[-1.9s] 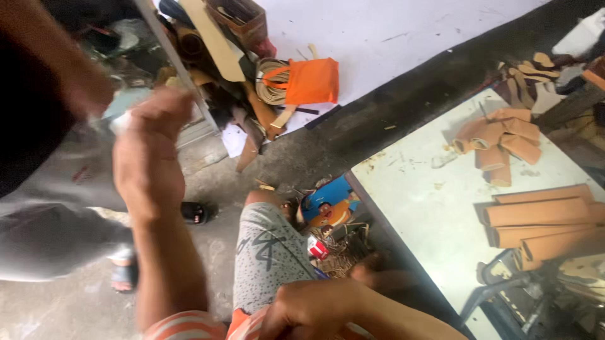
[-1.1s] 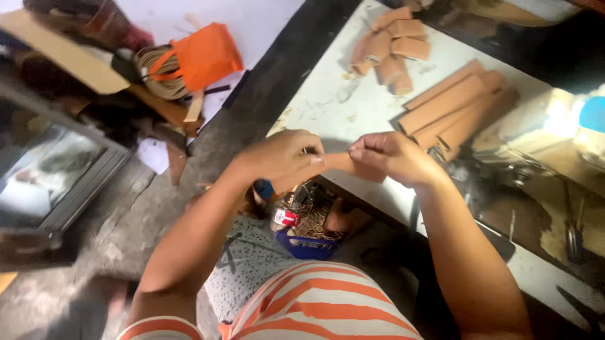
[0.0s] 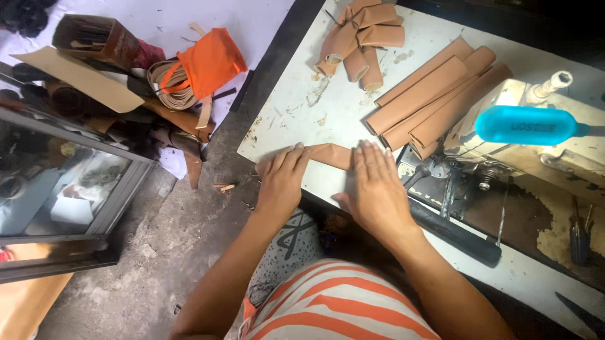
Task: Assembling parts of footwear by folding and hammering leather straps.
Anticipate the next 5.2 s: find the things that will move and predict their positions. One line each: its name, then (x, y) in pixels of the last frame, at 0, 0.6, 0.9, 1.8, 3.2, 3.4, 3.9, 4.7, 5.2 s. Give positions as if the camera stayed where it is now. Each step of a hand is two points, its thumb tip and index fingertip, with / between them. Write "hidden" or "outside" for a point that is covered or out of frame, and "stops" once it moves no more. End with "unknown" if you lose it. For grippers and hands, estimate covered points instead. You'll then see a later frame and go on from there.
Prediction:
twisted tan leather strap: (324, 154) (309, 141) (307, 140) (303, 143) (316, 149) (315, 148) (318, 148) (312, 147) (319, 150)
left hand: (298, 169)/(306, 151) (307, 167)/(303, 150) (303, 164)/(298, 143) (286, 151)/(306, 142) (312, 153)/(310, 152) (308, 144)/(303, 149) (303, 142)/(306, 143) (303, 156)/(310, 143) (309, 149)/(311, 148)
right hand: (330, 199)/(354, 154) (323, 158)/(321, 131) (313, 164)/(312, 130) (308, 203)/(322, 163) (320, 173)/(320, 158) (309, 188)/(322, 153) (304, 184)/(323, 148) (301, 180)/(319, 141) (330, 156)/(340, 143)

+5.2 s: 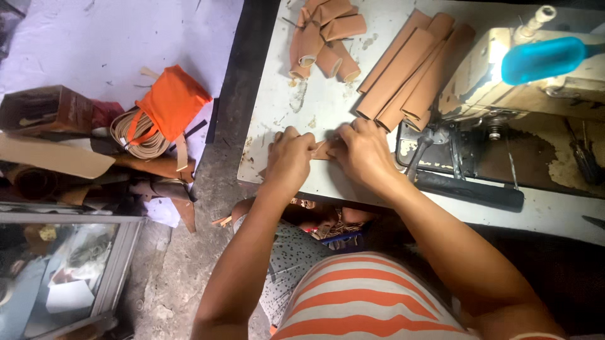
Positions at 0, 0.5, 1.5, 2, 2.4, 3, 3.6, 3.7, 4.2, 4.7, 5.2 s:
twisted tan leather strap: (321, 150) (319, 157) (322, 162) (321, 164) (314, 161) (323, 166) (300, 161) (303, 159) (309, 154) (315, 137) (310, 155)
left hand: (311, 152)/(313, 151) (315, 162)/(316, 152) (317, 168)/(319, 165) (314, 172)/(316, 167) (305, 174)/(302, 167) (316, 159)/(323, 156) (302, 169)/(298, 166) (300, 169)/(299, 170) (305, 165)/(314, 149) (301, 144)/(306, 146) (322, 185)/(307, 153)
right hand: (334, 153)/(340, 137) (331, 151)/(330, 152) (338, 157)/(336, 164) (331, 152)/(339, 169) (328, 153)/(332, 165) (322, 152)/(317, 164) (309, 165)/(318, 109) (313, 161)/(317, 133) (323, 153)/(322, 159) (319, 144)/(319, 136) (314, 191)/(314, 154)

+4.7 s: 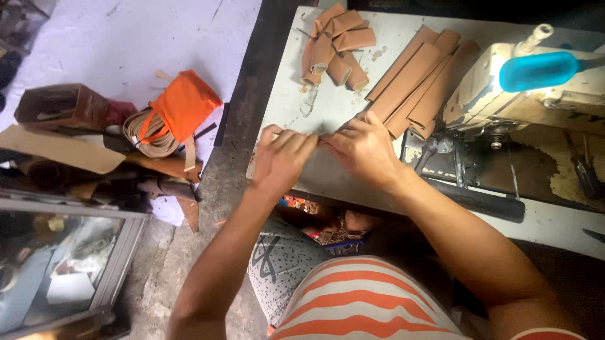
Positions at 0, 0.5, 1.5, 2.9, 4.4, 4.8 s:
twisted tan leather strap: (321, 140) (316, 157) (328, 160) (335, 153) (330, 156) (323, 156)
black-handled cobbler's hammer: (454, 196) (454, 196) (454, 196) (373, 154) (364, 161) (361, 166)
left hand: (308, 146)/(313, 148) (326, 186)/(313, 156) (340, 172)/(329, 166) (321, 154)/(324, 155) (322, 161)/(316, 166) (313, 170)/(317, 167)
right hand: (325, 146)/(325, 138) (319, 192)/(320, 156) (352, 163)/(329, 148) (380, 170)/(380, 162) (367, 177)/(377, 173) (375, 177)/(383, 174)

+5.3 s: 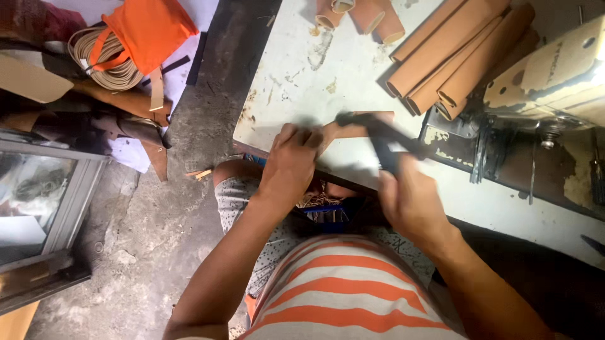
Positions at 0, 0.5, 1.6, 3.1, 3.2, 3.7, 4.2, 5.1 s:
twisted tan leather strap: (332, 129) (329, 132) (318, 126) (322, 127) (323, 130) (325, 132) (320, 141) (279, 136)
black-handled cobbler's hammer: (386, 155) (389, 148) (364, 140) (371, 153) (384, 157) (404, 168) (430, 182) (442, 188)
left hand: (319, 143)/(316, 147) (300, 152)/(313, 132) (334, 151)/(307, 103) (334, 161)/(315, 113) (335, 168)/(319, 118) (335, 157)/(322, 113) (319, 146)/(319, 128) (269, 149)/(267, 140)
right hand: (390, 168)/(394, 165) (384, 170)/(394, 165) (379, 151)/(389, 140) (372, 167)/(384, 163) (377, 170)/(385, 166) (399, 179)/(413, 174) (416, 189)/(431, 172) (561, 135)/(561, 136)

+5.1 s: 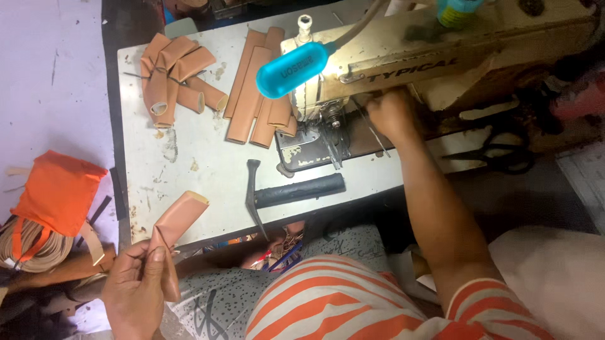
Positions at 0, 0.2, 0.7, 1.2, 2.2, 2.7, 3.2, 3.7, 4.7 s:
twisted tan leather strap: (164, 234) (171, 232) (173, 236) (195, 203) (170, 221) (208, 229) (217, 222) (183, 198) (189, 217)
thin dark tying strip: (377, 140) (377, 140) (367, 143) (204, 212) (209, 215) (208, 199) (206, 199) (205, 200) (191, 212)
left hand: (159, 250)/(158, 243) (164, 247)/(162, 241) (166, 250)/(167, 243) (196, 217)/(192, 205) (145, 222)/(168, 223) (201, 220)/(202, 229) (201, 204)/(214, 209) (159, 203)/(171, 203) (182, 221)/(184, 220)
right hand: (373, 103)/(376, 102) (360, 87)/(363, 87) (372, 136)/(369, 136) (201, 218)/(194, 214) (227, 219)/(230, 222) (184, 194)/(194, 194) (191, 216)/(194, 211) (220, 216)/(223, 221) (195, 214)/(205, 216)

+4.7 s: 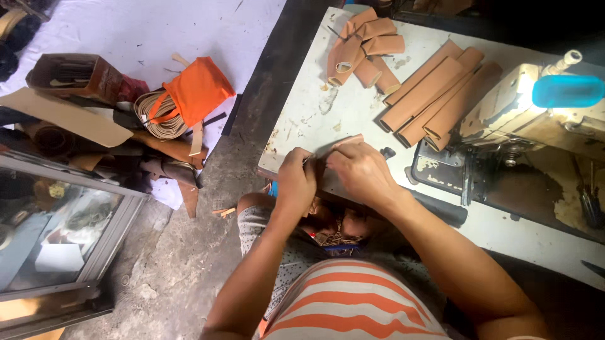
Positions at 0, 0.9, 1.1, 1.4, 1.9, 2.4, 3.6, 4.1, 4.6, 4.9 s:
twisted tan leather strap: (321, 161) (318, 175) (320, 176) (315, 175) (315, 174) (314, 173) (306, 151) (311, 154) (311, 156) (316, 155)
thin dark tying strip: (314, 160) (311, 158) (309, 160) (309, 163) (310, 155) (308, 161) (304, 149) (311, 149) hidden hidden
left hand: (312, 161)/(313, 161) (315, 162)/(311, 162) (311, 165)/(308, 164) (311, 170)/(310, 168) (312, 160)/(311, 159) (308, 169)/(307, 168) (296, 147)/(292, 149) (303, 145)/(300, 144) (308, 144)/(317, 136) (298, 152)/(299, 148)
right hand: (330, 162)/(335, 168) (324, 158)/(327, 157) (319, 156)/(320, 157) (316, 154)/(319, 157) (319, 152)/(319, 154) (323, 170)/(324, 168) (322, 156)/(323, 159) (322, 165)/(324, 167) (321, 166)/(320, 169) (315, 169)/(315, 168)

